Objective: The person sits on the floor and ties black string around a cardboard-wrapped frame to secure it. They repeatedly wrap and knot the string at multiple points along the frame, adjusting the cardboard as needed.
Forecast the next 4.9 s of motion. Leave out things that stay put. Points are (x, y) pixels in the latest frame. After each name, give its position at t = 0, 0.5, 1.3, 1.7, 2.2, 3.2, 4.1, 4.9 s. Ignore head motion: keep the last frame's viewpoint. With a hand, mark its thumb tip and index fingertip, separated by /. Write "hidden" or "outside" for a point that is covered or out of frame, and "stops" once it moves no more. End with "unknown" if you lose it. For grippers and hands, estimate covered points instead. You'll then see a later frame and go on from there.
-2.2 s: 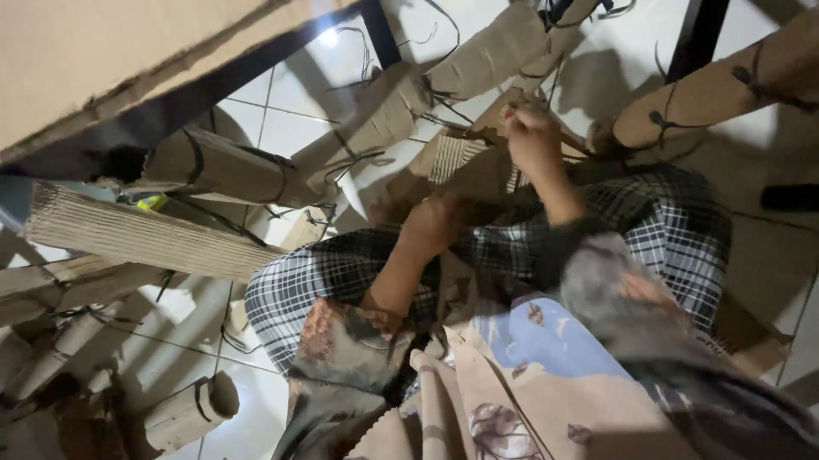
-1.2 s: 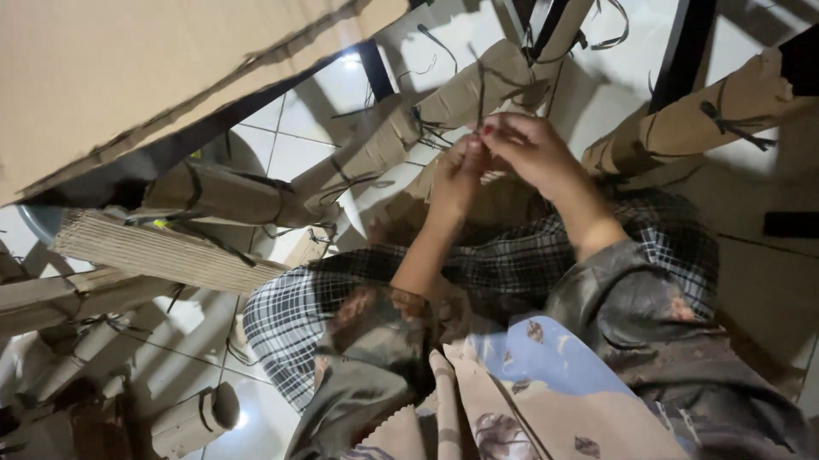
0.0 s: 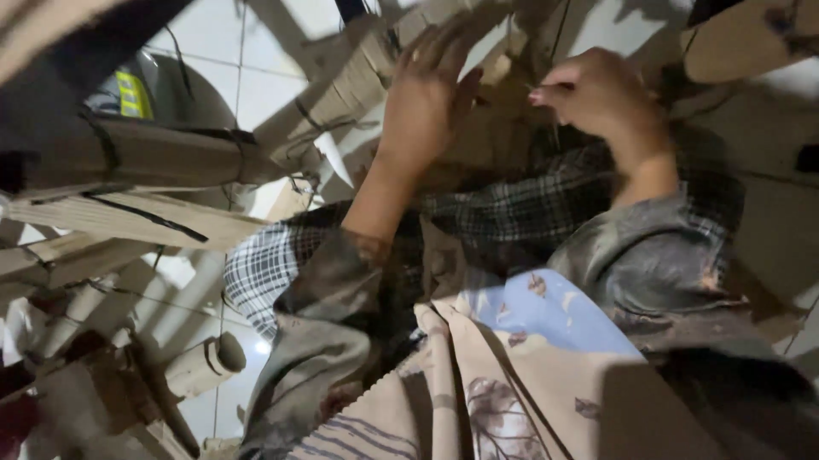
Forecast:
black string piece: (540, 102) (548, 80) (537, 104) (490, 30) (481, 22) (466, 59) (534, 16) (502, 18)
left hand: (476, 70)/(474, 29) (472, 210)/(490, 195) (477, 94)/(494, 98) outside outside/(438, 12) outside/(441, 13) (495, 13)/(495, 12) (494, 27)/(502, 31)
right hand: (538, 87)/(542, 107) (515, 129)/(551, 120) (537, 90)/(524, 94) (513, 65)/(502, 71) (514, 67)/(508, 62) (469, 84)/(460, 94) (542, 31)/(526, 55) (488, 46)/(501, 32)

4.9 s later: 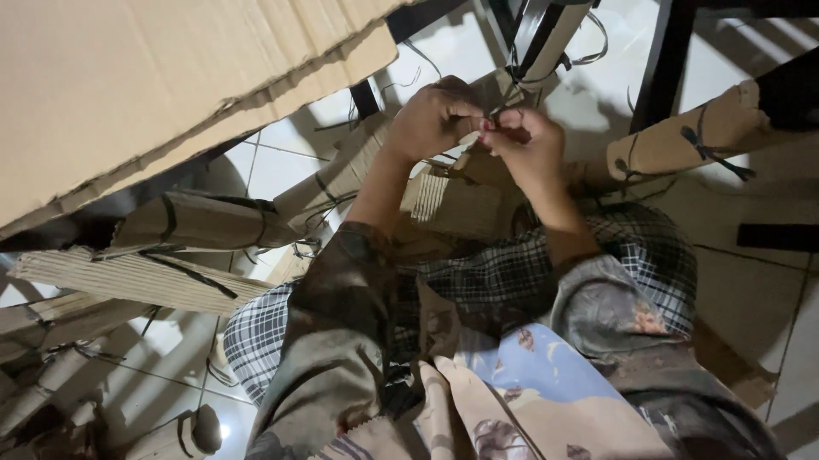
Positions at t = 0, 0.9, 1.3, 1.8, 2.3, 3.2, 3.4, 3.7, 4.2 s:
black string piece: (494, 115) (493, 112) (480, 119) (487, 120) (482, 113) (487, 99) (482, 96) (480, 98) (478, 102)
left hand: (488, 122)/(495, 125) (483, 123)/(497, 120) (474, 112)/(471, 112) (476, 116)/(479, 128) (465, 85)/(462, 87) (471, 111)/(484, 113) (474, 115)/(480, 121) (470, 117)/(482, 89) (466, 113)/(474, 124)
right hand: (482, 135)/(492, 125) (496, 110)/(496, 114) (484, 122)/(481, 116) (494, 113)/(487, 118) (504, 126)/(496, 134) (492, 118)/(492, 93) (477, 109)/(490, 86) (477, 105)/(480, 99) (475, 112)/(484, 106)

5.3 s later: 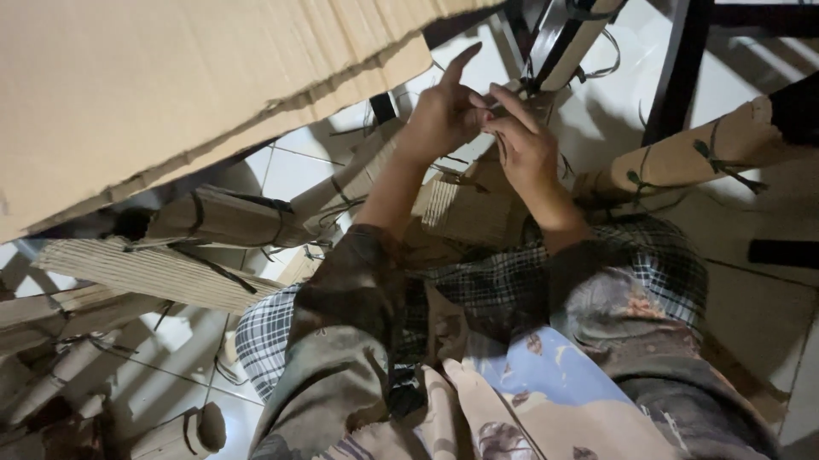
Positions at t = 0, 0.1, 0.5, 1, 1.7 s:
left hand: (501, 117)/(480, 52) (500, 124)/(483, 54) (491, 123)/(474, 49) (486, 113)/(481, 91) (479, 106)/(469, 110)
right hand: (490, 122)/(486, 122) (492, 122)/(491, 120) (498, 103)/(499, 108) (496, 113)/(489, 111) (511, 118)/(508, 124)

